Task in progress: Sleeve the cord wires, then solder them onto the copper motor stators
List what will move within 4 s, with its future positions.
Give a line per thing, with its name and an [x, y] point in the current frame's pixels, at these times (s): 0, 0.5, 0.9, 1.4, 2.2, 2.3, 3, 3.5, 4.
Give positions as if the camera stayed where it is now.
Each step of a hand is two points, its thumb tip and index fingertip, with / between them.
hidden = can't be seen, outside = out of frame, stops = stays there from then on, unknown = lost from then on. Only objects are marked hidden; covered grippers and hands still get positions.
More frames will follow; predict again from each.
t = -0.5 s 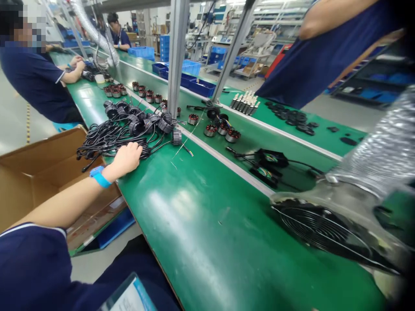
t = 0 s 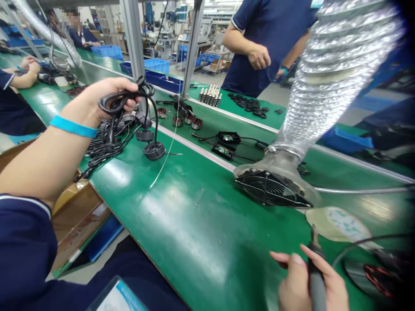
soldering iron: [316, 272] [312, 279] [306, 274] [310, 277] [325, 286] [320, 282] outside [276, 284] [260, 264]
black power cord with round cap: [145, 136] [194, 167] [182, 160] [208, 214] stops
black power cord with round cap: [154, 151] [176, 149] [156, 192] [173, 180] [185, 251] stops
copper motor stator: hidden hidden hidden outside outside outside outside [247, 253] [241, 250]
thin silver solder wire: [170, 147] [170, 147] [170, 147] [170, 147] [170, 147] [170, 147] [223, 134] [212, 146] [213, 151]
left hand: [133, 90]/[140, 99] [131, 175]/[138, 165] [126, 163]/[135, 152] [165, 190]/[172, 167] [210, 167]/[209, 158] [210, 165]/[208, 162] [226, 208]/[212, 208] [242, 218]/[230, 218] [230, 232]/[220, 235]
right hand: [293, 252]/[300, 244] [292, 250]/[297, 243] [286, 249]/[290, 241] [291, 248]/[293, 241] [303, 255]/[303, 246] [302, 254]/[302, 245] outside [264, 280]/[259, 257] [236, 261]/[248, 235]

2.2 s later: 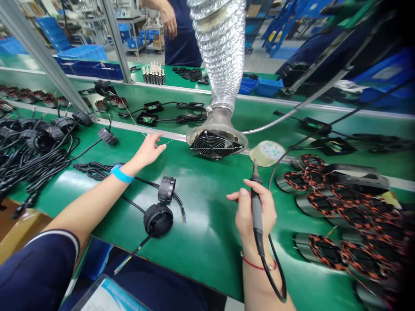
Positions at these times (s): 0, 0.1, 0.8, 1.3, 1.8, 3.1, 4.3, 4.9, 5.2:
soldering iron: [257, 204] [254, 202] [362, 269] [230, 219] [217, 211] [228, 202] [217, 222] [217, 215] [219, 217]
black power cord with round cap: [167, 189] [167, 189] [167, 189] [167, 189] [167, 189] [167, 189] [160, 192] [160, 202] [166, 207]
copper motor stator: [314, 249] [314, 249] [319, 247] [206, 208] [201, 207] [210, 200] [210, 196] stops
thin silver solder wire: [135, 123] [135, 123] [148, 113] [135, 127] [144, 133] [157, 140] [135, 135] [142, 141] [165, 140]
left hand: [165, 148]/[163, 141] [165, 147]/[164, 144] [184, 178]/[175, 183] [197, 181]/[191, 185] [191, 197]/[185, 204] [200, 201]/[189, 204] [171, 180]/[171, 186] [185, 183]/[180, 188] [192, 199]/[187, 203]
right hand: [240, 189]/[241, 182] [240, 189]/[241, 182] [314, 250]/[323, 241] [223, 222]/[215, 206] [202, 217]/[204, 193] [201, 207]/[215, 190] [198, 221]/[203, 202] [198, 207]/[208, 197] [197, 208]/[214, 198]

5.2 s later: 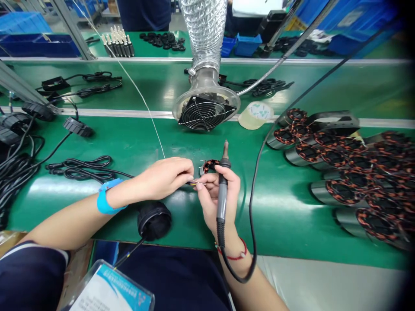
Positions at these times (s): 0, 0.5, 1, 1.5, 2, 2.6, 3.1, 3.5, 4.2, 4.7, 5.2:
soldering iron: [223, 188] [223, 187] [229, 183] [255, 199] [249, 208] [248, 208] [246, 206] [247, 207] [228, 173] [226, 172] [224, 171]
black power cord with round cap: [165, 192] [164, 189] [166, 187] [164, 181] stops
thin silver solder wire: [146, 105] [130, 116] [144, 110] [137, 112] [141, 112] [143, 113] [143, 115] [143, 114] [142, 110] stops
left hand: [192, 177]/[187, 182] [193, 172]/[190, 178] [195, 175]/[192, 181] [195, 164]/[192, 170] [195, 164]/[193, 169] [196, 163]/[194, 168] [196, 162]/[194, 169] [196, 162]/[193, 169] [196, 162]/[193, 167] [196, 161]/[193, 167] [198, 160]/[197, 166]
right hand: [199, 184]/[215, 170] [200, 182]/[215, 167] [203, 172]/[217, 159] [234, 185]/[240, 171] [224, 192]/[233, 186] [224, 192]/[234, 188] [223, 192]/[233, 187] [224, 191]/[234, 186] [212, 172]/[218, 150] [209, 171]/[215, 152] [204, 169]/[214, 151]

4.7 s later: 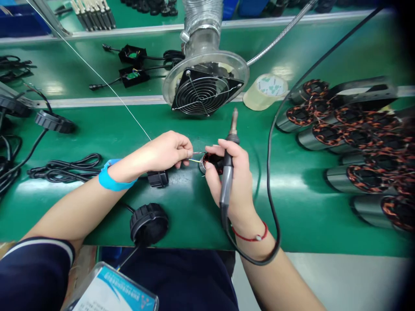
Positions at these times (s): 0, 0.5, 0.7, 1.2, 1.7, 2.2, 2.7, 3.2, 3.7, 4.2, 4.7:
soldering iron: [228, 166] [226, 165] [227, 165] [220, 163] [258, 197] [256, 206] [252, 206] [252, 192] [223, 171] [219, 169] [232, 169]
thin silver solder wire: [117, 94] [114, 93] [128, 87] [122, 92] [126, 94] [130, 98] [128, 99] [126, 97] [122, 93] [115, 97] [120, 98]
left hand: [192, 154]/[189, 161] [194, 153]/[193, 160] [195, 158]/[197, 164] [190, 153]/[190, 160] [191, 153]/[192, 158] [192, 153]/[193, 158] [192, 151]/[194, 157] [192, 151]/[193, 157] [191, 151]/[193, 155] [191, 151]/[195, 158] [195, 160]/[199, 159]
right hand: [207, 165]/[214, 142] [202, 163]/[212, 142] [202, 162]/[214, 141] [204, 160]/[206, 140] [228, 177]/[235, 160] [226, 187]/[236, 181] [223, 189]/[233, 181] [226, 177]/[236, 158] [205, 165]/[211, 144] [203, 162]/[209, 142] [206, 162]/[218, 140]

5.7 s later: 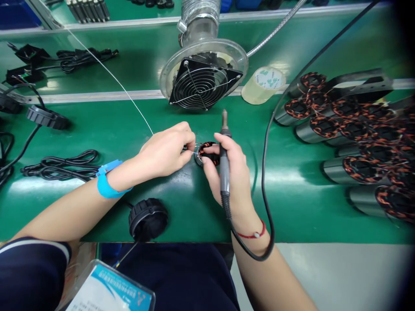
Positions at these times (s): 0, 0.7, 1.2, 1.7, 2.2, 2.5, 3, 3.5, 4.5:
soldering iron: [224, 162] [255, 213] [253, 213] [253, 214] [260, 196] [264, 179] [224, 172] [216, 159] [206, 163]
copper motor stator: [207, 154] [212, 155] [212, 155] [212, 155] [212, 155] [212, 155] [206, 154] [205, 155] [185, 155]
thin silver solder wire: [122, 88] [132, 91] [132, 94] [132, 93] [129, 94] [127, 95] [125, 94] [102, 83] [90, 63]
left hand: [187, 150]/[189, 155] [188, 153]/[189, 158] [190, 152]/[189, 157] [190, 152]/[190, 158] [189, 151]/[189, 156] [191, 151]/[189, 155] [191, 150]/[190, 156] [180, 152]/[177, 155] [192, 149]/[183, 149]
right hand: [208, 159]/[215, 135] [221, 193]/[235, 188] [218, 194]/[233, 187] [218, 196]/[233, 188] [228, 182]/[240, 161] [233, 162]/[233, 143] [206, 162]/[206, 146] [203, 165]/[204, 139] [204, 163]/[199, 141]

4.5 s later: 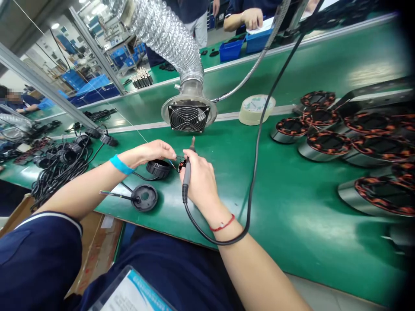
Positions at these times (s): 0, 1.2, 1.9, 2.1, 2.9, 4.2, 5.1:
soldering iron: [188, 169] [191, 173] [196, 174] [188, 172] [362, 153] [194, 168] [190, 171]
black power cord with round cap: [159, 168] [164, 174] [141, 144] stops
copper motor stator: [183, 166] [191, 168] [160, 131] stops
copper motor stator: hidden hidden hidden hidden [332, 151] [184, 172] [180, 173]
thin silver solder wire: [123, 117] [123, 116] [105, 114] [104, 117] [117, 113] [126, 120] [124, 124]
left hand: [178, 159]/[174, 158] [170, 171]/[171, 174] [128, 117]/[138, 122] [145, 123]/[161, 133] [172, 165]/[176, 168] [176, 166]/[175, 171] [174, 168]/[170, 177]
right hand: [186, 169]/[183, 153] [182, 167]/[182, 154] [187, 167]/[185, 158] [178, 165]/[175, 151] [302, 157]/[317, 137] [180, 180]/[184, 163] [177, 183]/[179, 165]

